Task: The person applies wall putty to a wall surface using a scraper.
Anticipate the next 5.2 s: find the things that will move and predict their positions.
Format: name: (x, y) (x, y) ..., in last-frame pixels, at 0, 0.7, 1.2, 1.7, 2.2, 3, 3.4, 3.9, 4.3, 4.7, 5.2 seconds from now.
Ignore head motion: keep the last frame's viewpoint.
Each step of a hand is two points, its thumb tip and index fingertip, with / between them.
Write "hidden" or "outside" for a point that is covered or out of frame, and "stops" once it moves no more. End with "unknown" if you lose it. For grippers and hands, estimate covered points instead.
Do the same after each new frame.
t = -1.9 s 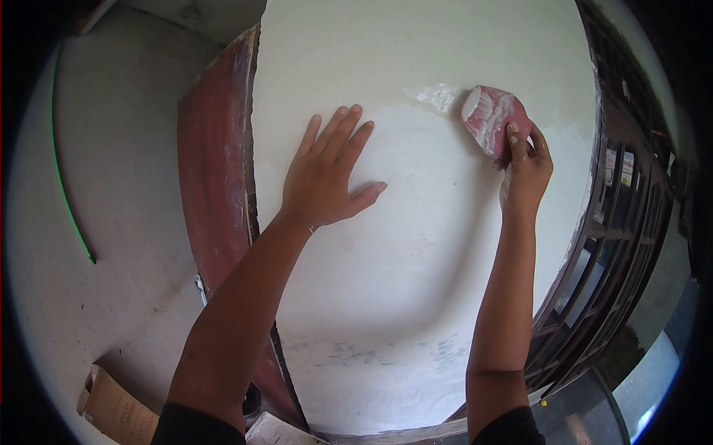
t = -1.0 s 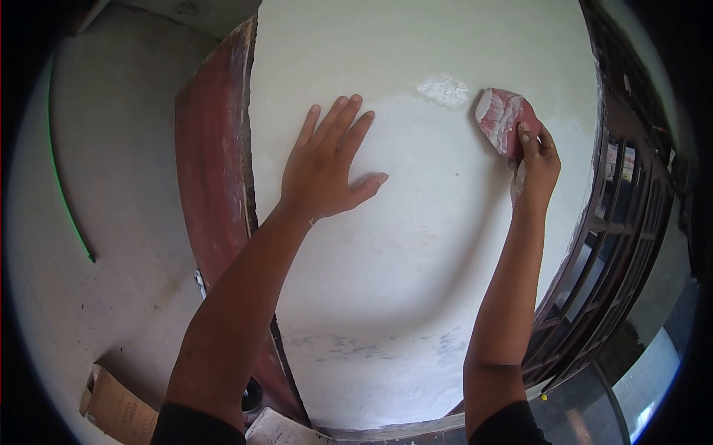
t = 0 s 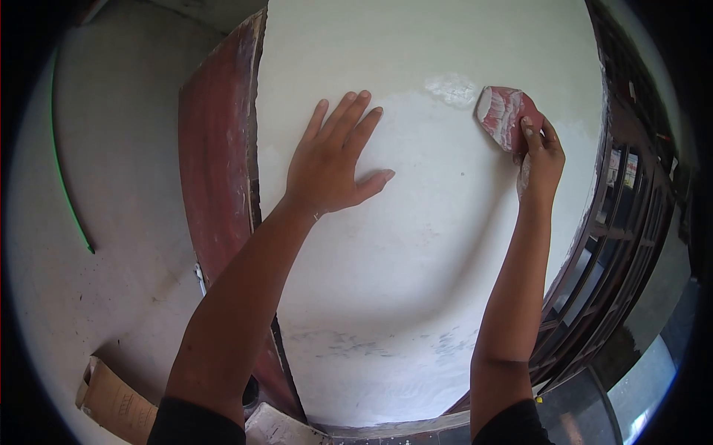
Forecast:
red plastic putty scraper: (508, 118) (475, 101) (504, 104) (490, 102) (469, 93) (492, 85) (515, 103) (512, 106) (515, 113) (523, 125) (505, 114)
right hand: (525, 116)/(529, 113) (494, 103)/(501, 98) (524, 109)/(524, 107) (512, 104)/(512, 101) (491, 91)/(499, 81) (514, 86)/(515, 81) (532, 106)/(534, 102) (532, 111)/(530, 107) (534, 116)/(535, 109) (537, 127)/(540, 123) (525, 114)/(529, 111)

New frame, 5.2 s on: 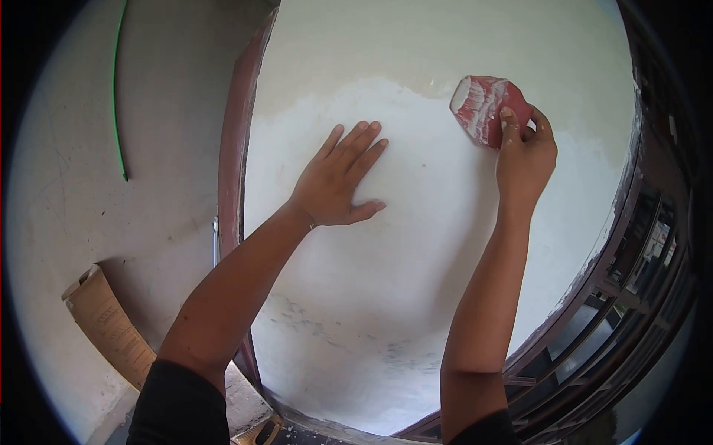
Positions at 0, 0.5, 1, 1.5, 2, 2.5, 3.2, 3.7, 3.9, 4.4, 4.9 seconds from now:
red plastic putty scraper: (488, 109) (445, 87) (441, 280) (306, 420) (238, 424) (241, 423) (231, 387) (222, 395) (222, 394) (238, 387) (239, 388)
left hand: (380, 199)/(384, 140) (380, 201)/(381, 143) (343, 283)/(324, 217) (227, 432)/(211, 416) (181, 439)/(173, 429) (195, 440)/(197, 442) (200, 419)/(214, 425) stops
right hand: (508, 109)/(522, 111) (461, 120)/(445, 92) (449, 312)/(449, 290) (314, 423)/(315, 421) (242, 427)/(245, 426) (243, 424)/(248, 426) (233, 392)/(229, 385) (227, 401)/(220, 395) (228, 400)/(221, 392) (241, 394)/(236, 386) (241, 393)/(238, 388)

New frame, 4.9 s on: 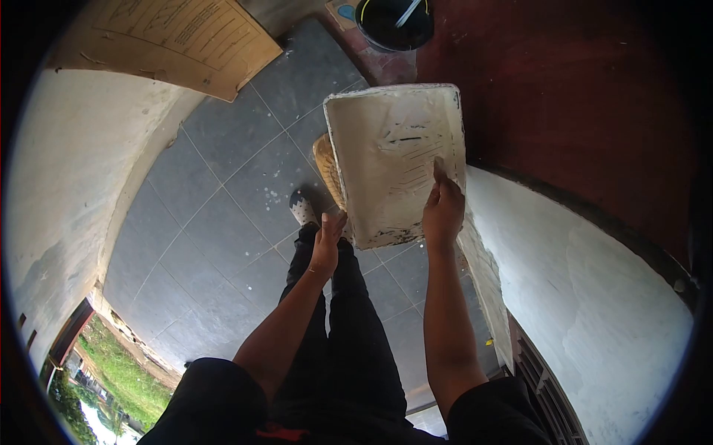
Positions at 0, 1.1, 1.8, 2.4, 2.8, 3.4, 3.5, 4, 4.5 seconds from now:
red plastic putty scraper: (440, 171) (465, 160) (392, 186) (408, 216) (390, 223) (371, 221) (374, 220) (377, 232) (385, 217)
left hand: (323, 212)/(343, 213) (347, 220)/(348, 203) (347, 220)/(350, 204) (342, 223)/(349, 210) (341, 224)/(350, 214) (340, 223)/(349, 214) (339, 223)/(348, 215) (331, 220)/(346, 218) (326, 216)/(344, 215)
right hand: (438, 184)/(438, 168) (464, 166)/(464, 155) (395, 197)/(397, 188) (415, 221)/(415, 225) (394, 228)/(393, 229) (383, 227)/(383, 226) (384, 226)/(385, 227) (382, 237)/(381, 240) (395, 222)/(397, 227)

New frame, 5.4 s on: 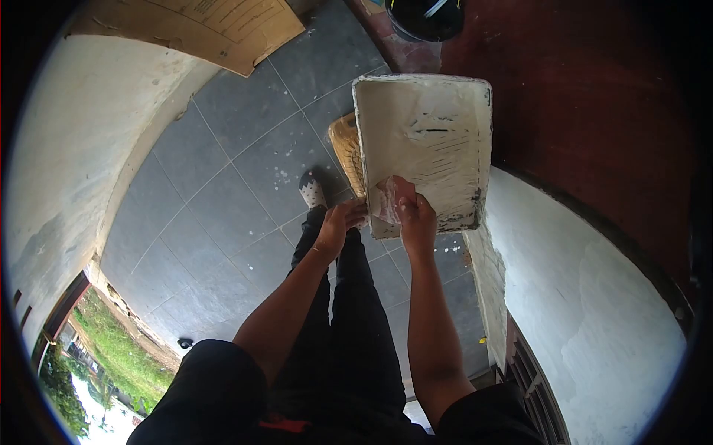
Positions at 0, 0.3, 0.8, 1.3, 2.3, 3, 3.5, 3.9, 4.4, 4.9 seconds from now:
red plastic putty scraper: (394, 198) (396, 192) (396, 183) (407, 194) (533, 335) hidden hidden hidden hidden hidden
left hand: (345, 200)/(363, 202) (348, 199)/(364, 202) (348, 200)/(364, 202) (342, 207)/(358, 208) (333, 258)/(371, 224) unknown
right hand: (404, 198)/(404, 197) (405, 189)/(404, 191) (405, 179)/(399, 181) (416, 201)/(417, 188) (575, 341)/(559, 300) unknown

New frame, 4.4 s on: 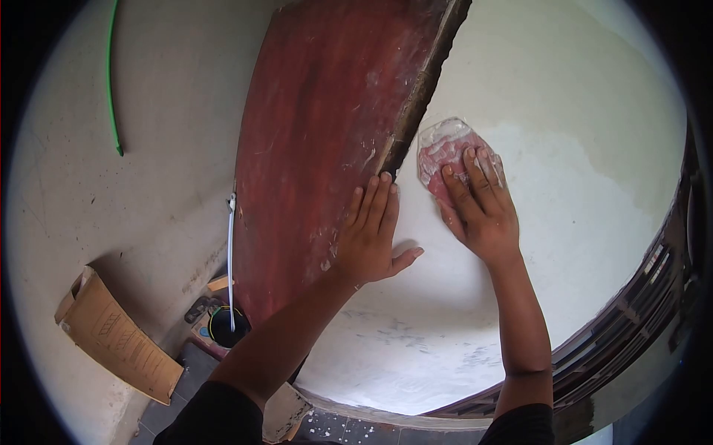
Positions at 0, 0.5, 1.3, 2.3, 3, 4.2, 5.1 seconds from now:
red plastic putty scraper: (455, 158) (453, 166) (460, 133) (461, 179) (460, 132) (449, 146) (474, 203)
right hand: (443, 200)/(448, 169) (443, 204)/(447, 175) (446, 175)/(449, 145) (449, 217)/(451, 191) (444, 176)/(453, 143) (433, 188)/(440, 157) (462, 243)/(471, 216)

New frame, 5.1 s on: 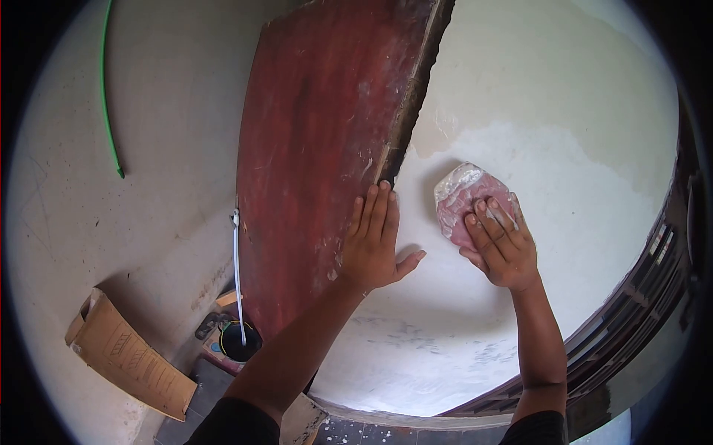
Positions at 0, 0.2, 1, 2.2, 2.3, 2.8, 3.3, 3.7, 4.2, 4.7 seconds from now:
red plastic putty scraper: (472, 204) (511, 178) (488, 175) (458, 171) (454, 162) (455, 172) (447, 166) (450, 171) (443, 164) (453, 176)
right hand: (463, 244)/(470, 216) (535, 204)/(534, 188) (505, 173)/(510, 168) (468, 171)/(481, 171) (472, 167)/(485, 168) (471, 175)/(483, 178) (461, 170)/(474, 168) (465, 174)/(479, 173) (454, 169)/(470, 169) (464, 179)/(479, 178)

